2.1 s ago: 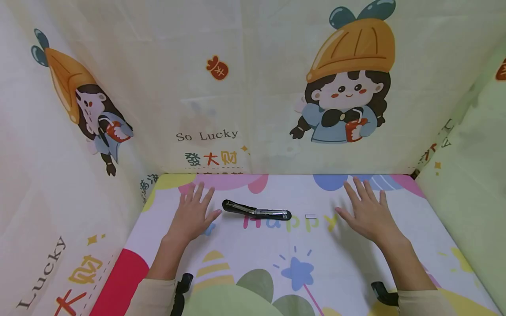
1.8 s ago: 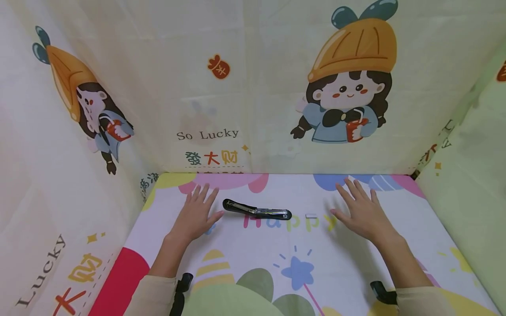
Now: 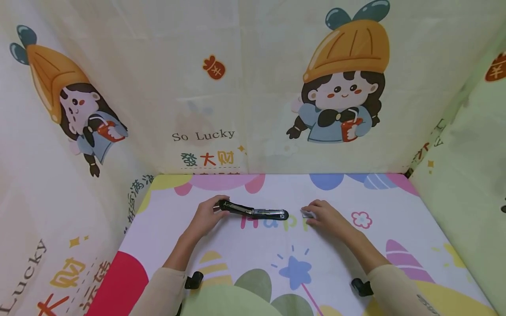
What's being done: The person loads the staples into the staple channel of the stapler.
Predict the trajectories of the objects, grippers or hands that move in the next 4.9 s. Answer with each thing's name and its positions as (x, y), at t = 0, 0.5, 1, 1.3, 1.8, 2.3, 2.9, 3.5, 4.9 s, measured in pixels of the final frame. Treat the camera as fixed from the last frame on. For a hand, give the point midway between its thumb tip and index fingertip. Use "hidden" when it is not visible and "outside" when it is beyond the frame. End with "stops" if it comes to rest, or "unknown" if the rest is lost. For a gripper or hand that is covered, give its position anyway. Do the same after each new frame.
small silver strip of staples: (308, 215) (308, 215) (307, 215) (306, 215) (304, 215) (292, 209) (276, 207) (266, 209) (263, 210)
right hand: (306, 218) (307, 218) (306, 218) (306, 218) (304, 217) (291, 212) (274, 212) (264, 212) (261, 215)

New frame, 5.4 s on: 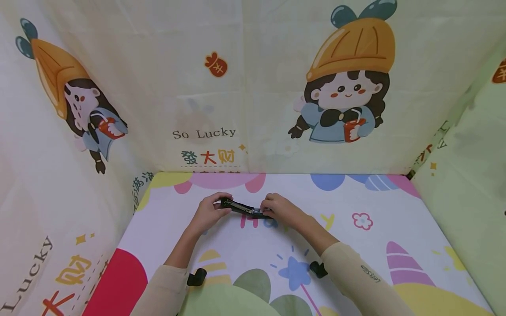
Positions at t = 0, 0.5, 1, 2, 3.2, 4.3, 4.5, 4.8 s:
right hand: (263, 216) (262, 216) (264, 217) (263, 218) (276, 217) (285, 217) stops

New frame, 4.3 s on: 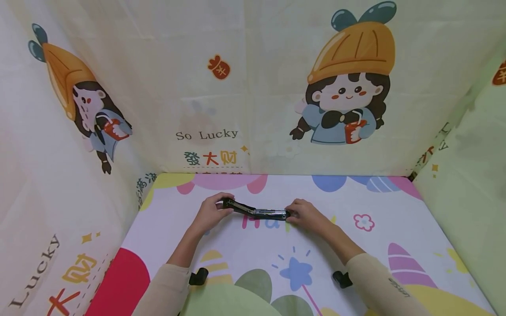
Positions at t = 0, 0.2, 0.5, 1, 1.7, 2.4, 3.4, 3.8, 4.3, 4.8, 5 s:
black stapler: (256, 213) (256, 213) (257, 213) (258, 212) (262, 211) (267, 210) (273, 210) stops
left hand: (232, 206) (232, 205) (234, 204) (239, 202) (252, 205) (261, 205) (272, 210) (274, 212) (274, 212) (279, 211) (280, 211)

